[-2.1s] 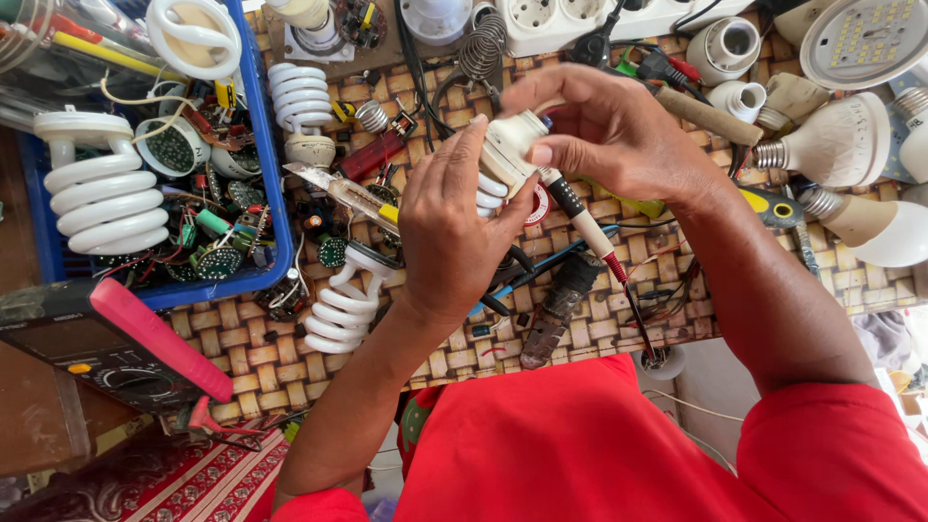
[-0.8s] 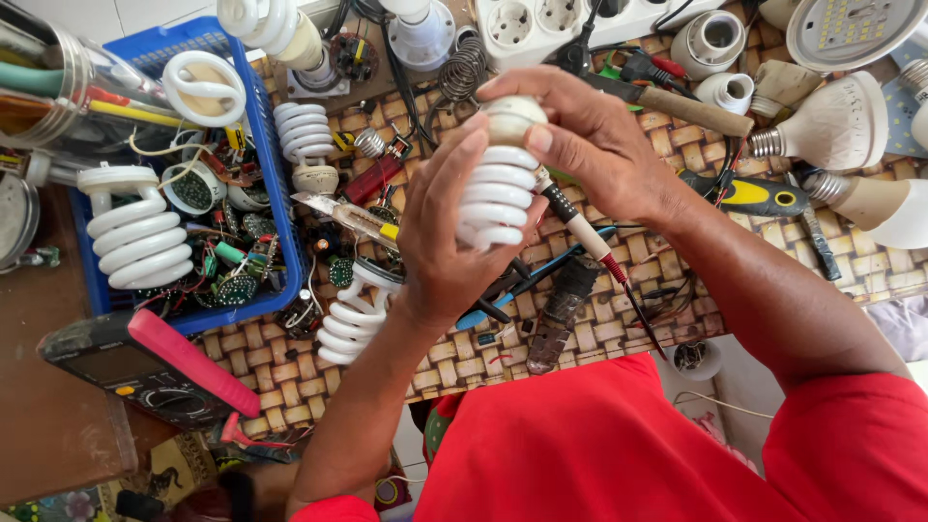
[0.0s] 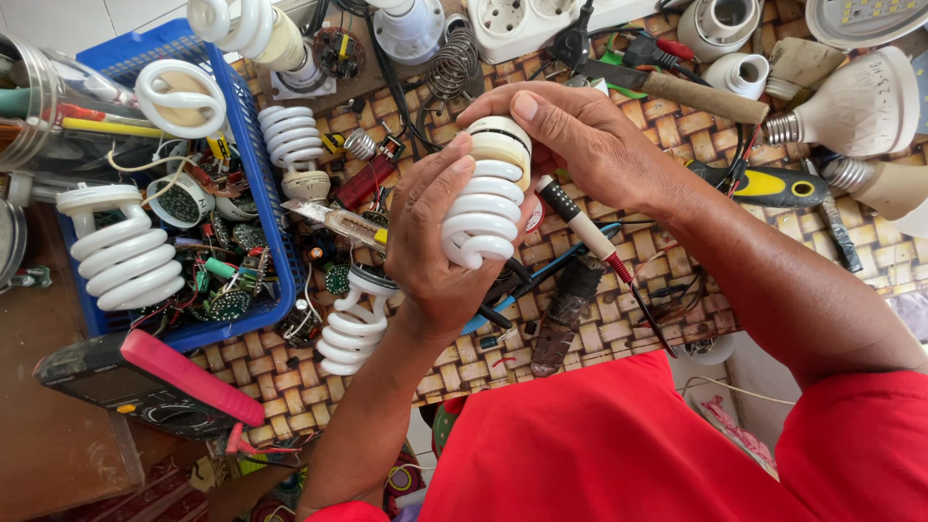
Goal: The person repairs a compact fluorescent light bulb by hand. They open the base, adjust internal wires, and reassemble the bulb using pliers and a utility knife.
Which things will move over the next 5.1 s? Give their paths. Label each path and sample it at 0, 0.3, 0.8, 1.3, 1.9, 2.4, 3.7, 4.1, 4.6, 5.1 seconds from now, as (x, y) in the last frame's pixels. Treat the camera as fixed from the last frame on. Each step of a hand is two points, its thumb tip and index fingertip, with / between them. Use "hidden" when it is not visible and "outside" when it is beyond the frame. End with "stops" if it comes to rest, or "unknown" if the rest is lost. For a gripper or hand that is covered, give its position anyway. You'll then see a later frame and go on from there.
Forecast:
white spiral fluorescent bulb with handwriting on its cream base: (489, 191) (487, 192) (486, 195) (493, 200) (501, 210) (496, 213) (494, 198) stops
left hand: (532, 199)/(465, 167) (535, 198)/(463, 166) (540, 203)/(460, 167) (541, 202)/(469, 175) (547, 225)/(479, 195) (506, 236)/(475, 199) (486, 192)/(471, 138) (483, 197)/(467, 141) (485, 199)/(464, 156) (481, 192)/(462, 151)
right hand: (516, 101)/(466, 126) (514, 102)/(465, 129) (507, 109)/(465, 136) (509, 107)/(472, 139) (523, 116)/(474, 143) (518, 201)/(472, 127) (503, 202)/(463, 144) (510, 205)/(468, 145) (503, 203)/(464, 154) (505, 200)/(461, 152)

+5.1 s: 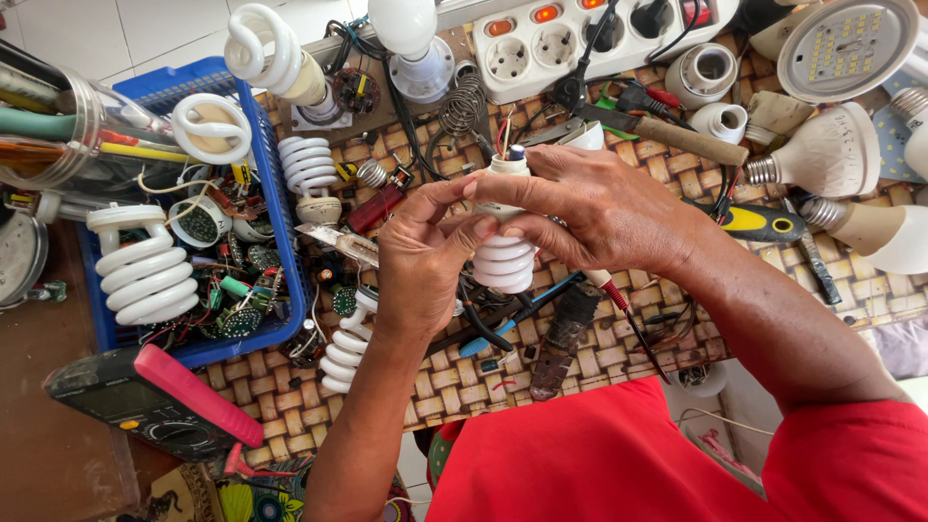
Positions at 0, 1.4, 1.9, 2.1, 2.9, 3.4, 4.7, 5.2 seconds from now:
white spiral fluorescent bulb with handwriting on its cream base: (505, 228) (481, 222) (496, 227) (498, 230) (506, 218) (485, 200) (492, 218) (489, 221)
left hand: (491, 220)/(474, 182) (443, 189)/(470, 164) (468, 208)/(467, 167) (471, 215)/(456, 180) (475, 222)/(458, 174) (493, 220)/(459, 154) (488, 216)/(480, 169) (514, 241)/(488, 181)
right hand: (514, 228)/(474, 183) (514, 217)/(474, 170) (527, 215)/(476, 165) (524, 217)/(473, 171) (538, 188)/(484, 167) (519, 198)/(492, 148) (524, 163)/(513, 153) (524, 183)/(522, 180)

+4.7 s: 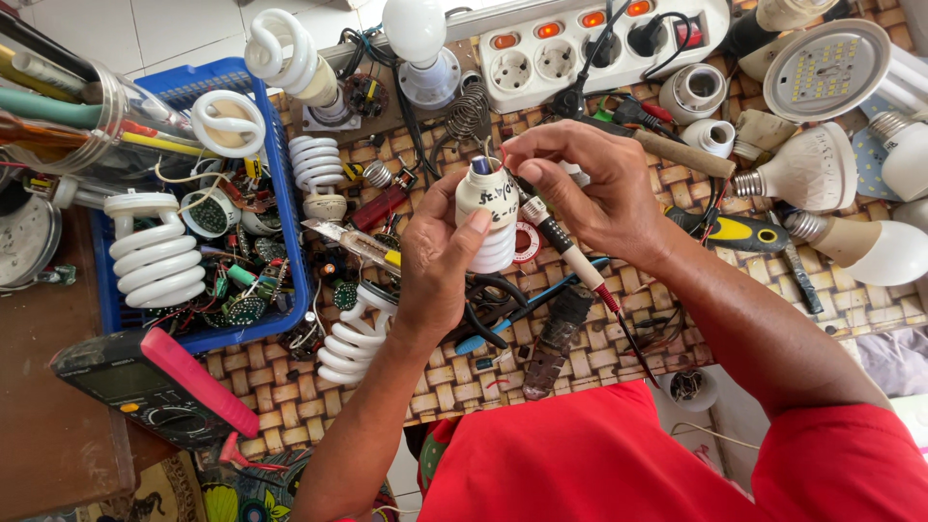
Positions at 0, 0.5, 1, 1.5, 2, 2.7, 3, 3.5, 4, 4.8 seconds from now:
white spiral fluorescent bulb with handwriting on its cream base: (489, 216) (486, 219) (477, 214) (477, 219) (479, 233) (417, 256) (396, 272) (381, 289) (370, 297) (355, 310)
left hand: (485, 215)/(479, 172) (509, 239)/(487, 181) (513, 222)/(469, 189) (501, 234)/(487, 198) (502, 236)/(484, 199) (425, 231)/(420, 214) (389, 242)/(381, 226) (379, 265)/(368, 247) (366, 273)/(352, 254) (346, 288)/(327, 267)
right hand: (520, 165)/(510, 155) (520, 184)/(518, 181) (526, 185)/(521, 187) (526, 190)/(523, 197) (513, 188)/(508, 184) (491, 171)/(484, 173) (488, 258)/(486, 255) (478, 287)/(466, 274) (491, 241)/(489, 236) (487, 238)/(486, 237)

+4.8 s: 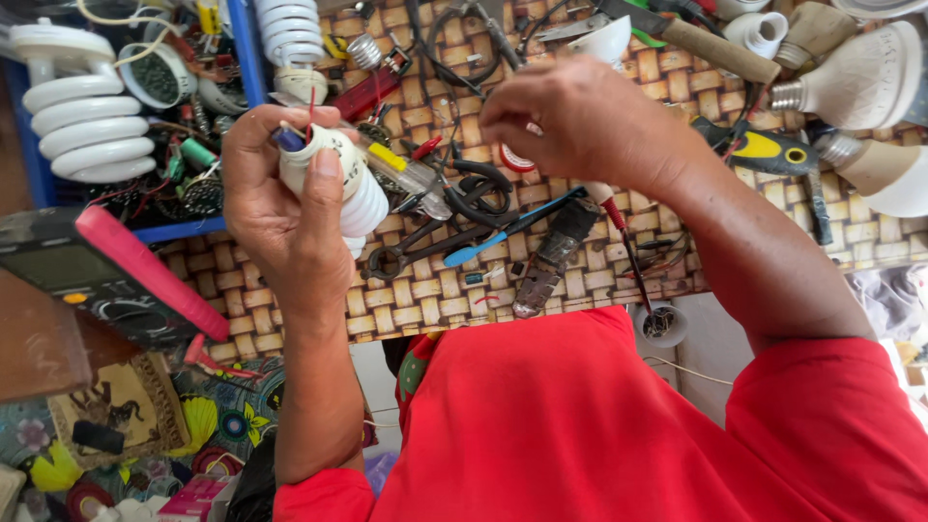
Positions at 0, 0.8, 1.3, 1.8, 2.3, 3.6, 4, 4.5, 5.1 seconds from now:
white spiral fluorescent bulb with handwriting on its cream base: (335, 183) (406, 164) (319, 197) (336, 206) (335, 206) (403, 185) (392, 177) (401, 174) (402, 178)
clear utility knife with yellow slider: (389, 160) (389, 160) (389, 160) (370, 158) (371, 106) (456, 103) (458, 151) (440, 85) (442, 46)
left hand: (324, 153)/(300, 123) (400, 137)/(383, 104) (302, 171)/(279, 141) (340, 180)/(316, 145) (334, 183)/(307, 140) (457, 194)/(404, 137) (444, 180)/(396, 147) (434, 184)/(421, 158) (428, 180)/(407, 146)
right hand: (491, 127)/(489, 126) (539, 73)/(544, 72) (403, 217)/(415, 196) (415, 180)/(418, 170) (430, 137)/(460, 137) (442, 147)/(444, 127) (459, 146)/(447, 131) (455, 149)/(479, 159) (444, 134)/(464, 141)

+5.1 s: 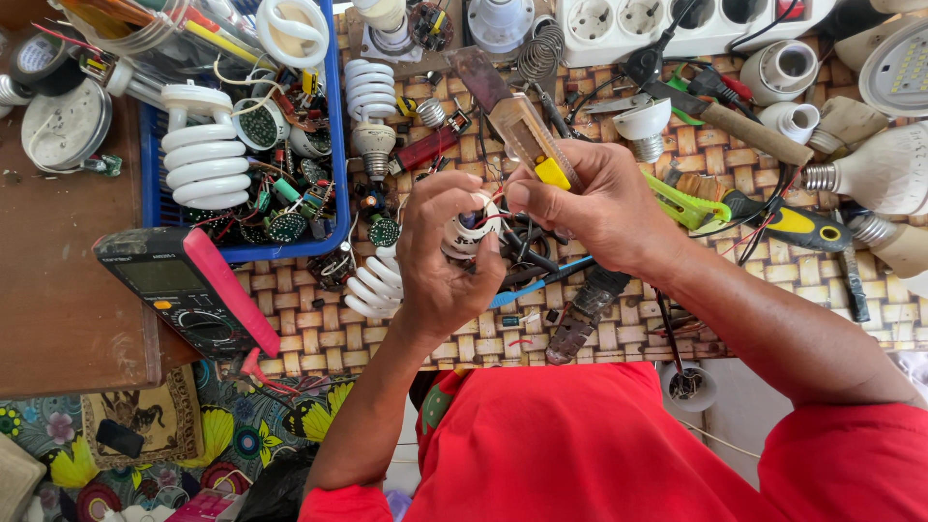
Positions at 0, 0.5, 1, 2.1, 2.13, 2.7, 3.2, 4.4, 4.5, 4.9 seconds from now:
white spiral fluorescent bulb with handwriting on its cream base: (470, 229) (472, 235) (404, 253) (437, 273) (438, 273) (438, 276) (440, 270) (432, 256) stops
clear utility knife with yellow slider: (521, 128) (525, 120) (499, 123) (489, 175) (488, 174) (471, 170) stops
black-handled scissors: (525, 249) (525, 249) (525, 249) (525, 249) (525, 249) (525, 249) (525, 249) (474, 234) (473, 226) (467, 230)
left hand: (493, 233)/(479, 204) (481, 221)/(472, 197) (387, 234)/(368, 212) (434, 247)/(424, 222) (432, 247)/(422, 222) (412, 245)/(411, 218) (418, 242)/(414, 219) (406, 230)/(394, 207) (407, 231)/(394, 208) (416, 228)/(400, 209)
right hand: (510, 195)/(526, 202) (504, 178)/(517, 187) (531, 140)/(517, 154) (473, 226)/(501, 225) (475, 227)/(501, 223) (488, 207)/(491, 200) (506, 180)/(507, 160) (507, 260)/(517, 247) (501, 274)/(517, 245) (499, 257)/(516, 247)

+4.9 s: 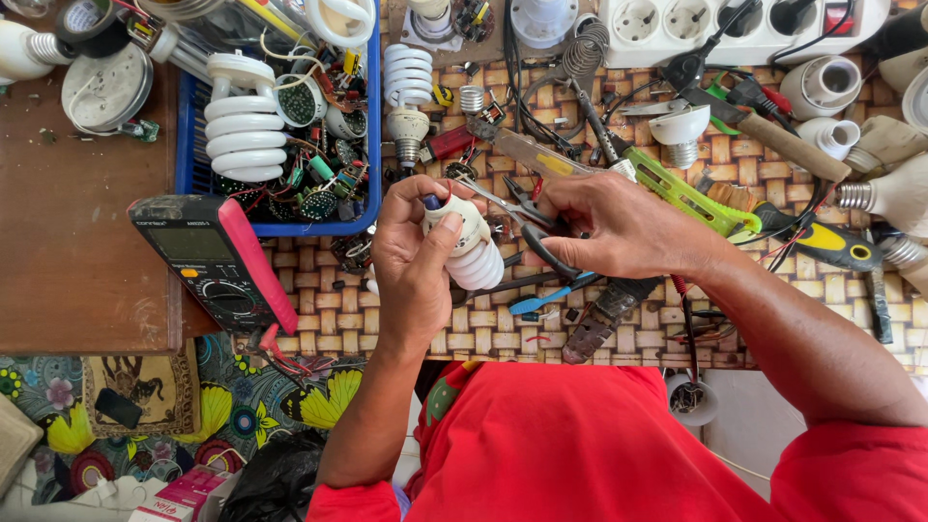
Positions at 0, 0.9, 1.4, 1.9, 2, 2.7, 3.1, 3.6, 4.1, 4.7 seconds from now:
black-handled scissors: (522, 218) (518, 224) (518, 222) (533, 208) (529, 214) (517, 235) (521, 234) (517, 231) (523, 219) (531, 222)
left hand: (454, 216)/(439, 197) (452, 221)/(443, 197) (453, 219)/(442, 199) (451, 215)/(440, 200) (448, 215)/(438, 200) (460, 216)/(446, 204) (478, 219)/(464, 206) (476, 212)/(463, 203) (475, 209)/(466, 198) (498, 223)/(490, 206)
right hand: (533, 252)/(549, 244) (521, 248)/(551, 262) (522, 250)/(553, 265) (526, 240)/(551, 262) (528, 243)/(546, 262) (517, 268)/(542, 285) (524, 264)/(549, 271) (519, 264)/(555, 258) (519, 254)/(552, 249) (529, 263)/(551, 248)

